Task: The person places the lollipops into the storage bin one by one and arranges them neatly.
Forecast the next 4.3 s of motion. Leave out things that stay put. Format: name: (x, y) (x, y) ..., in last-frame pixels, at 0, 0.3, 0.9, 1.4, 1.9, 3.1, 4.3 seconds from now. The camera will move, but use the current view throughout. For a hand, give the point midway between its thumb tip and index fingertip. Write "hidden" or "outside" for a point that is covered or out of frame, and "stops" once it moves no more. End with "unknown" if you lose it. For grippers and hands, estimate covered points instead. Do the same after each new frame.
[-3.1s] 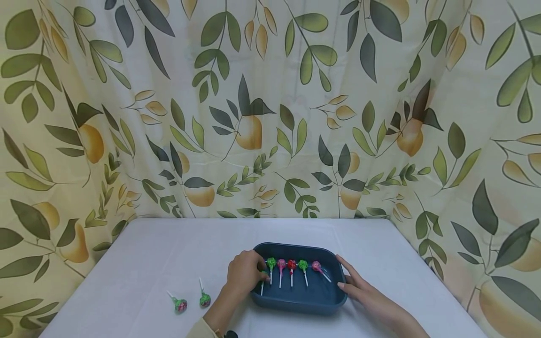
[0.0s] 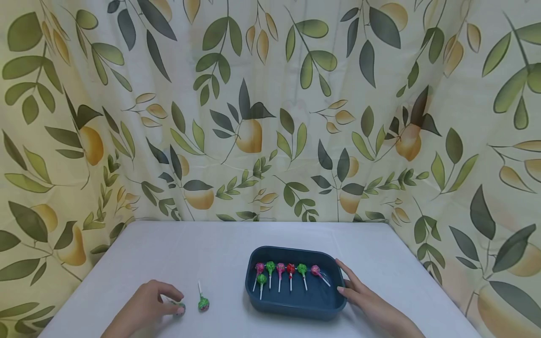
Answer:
green lollipop: (179, 307) (174, 309) (173, 312) (175, 312) (175, 313) (180, 288) (208, 266)
left hand: (194, 305) (188, 310) (185, 312) (188, 310) (188, 311) (192, 287) (220, 264)

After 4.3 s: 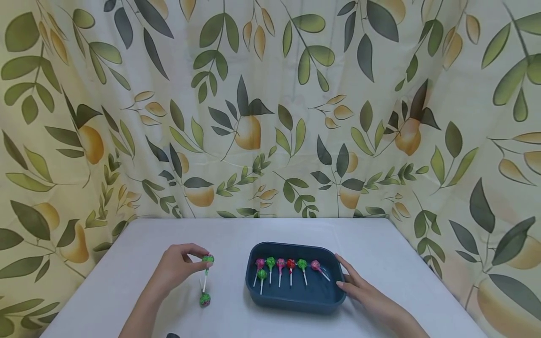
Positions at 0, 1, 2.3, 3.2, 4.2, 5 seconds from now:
green lollipop: (208, 262) (233, 256) (268, 265) (277, 271) (275, 277) (274, 276)
left hand: (220, 260) (245, 253) (279, 262) (289, 266) (288, 274) (288, 273)

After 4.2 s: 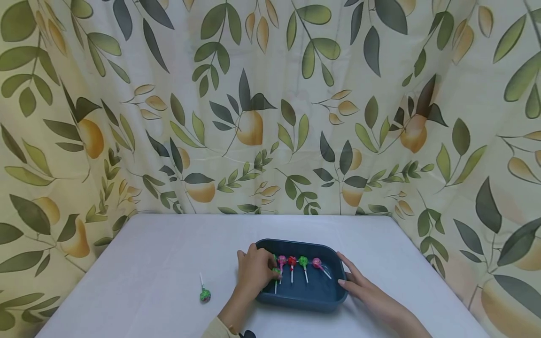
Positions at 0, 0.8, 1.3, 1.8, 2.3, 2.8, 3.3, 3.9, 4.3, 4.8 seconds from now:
left hand: (289, 272) (289, 271) (289, 272) (288, 272) (288, 269) (289, 265) (284, 260) (273, 256) (257, 256) (243, 266)

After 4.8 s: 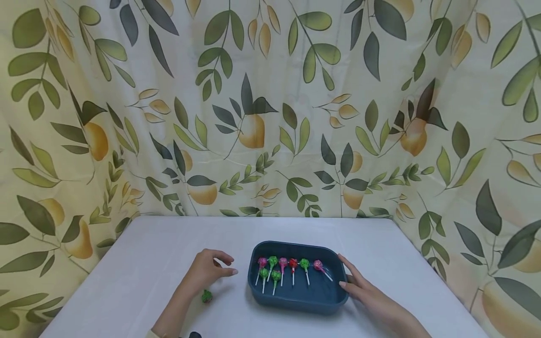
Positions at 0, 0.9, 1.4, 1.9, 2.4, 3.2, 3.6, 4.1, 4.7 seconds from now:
green lollipop: (206, 296) (205, 297) (209, 298) (209, 297) (208, 298) (208, 295) (210, 286) (211, 273) (221, 264)
left hand: (244, 267) (224, 284) (224, 291) (222, 291) (222, 294) (221, 293) (222, 285) (224, 273) (233, 263)

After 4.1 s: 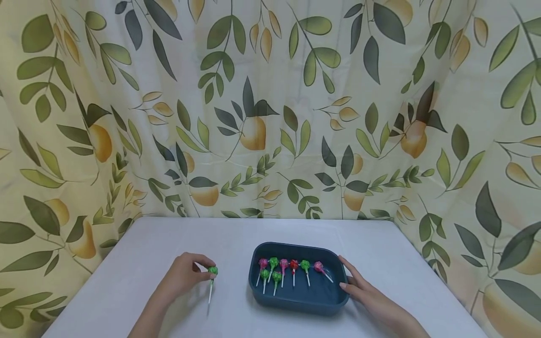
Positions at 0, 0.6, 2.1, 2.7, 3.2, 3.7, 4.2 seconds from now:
green lollipop: (212, 273) (222, 264) (246, 258) (257, 259) (267, 263) (278, 266) (284, 268)
left hand: (225, 273) (234, 264) (258, 256) (269, 257) (279, 259) (290, 263) (297, 265)

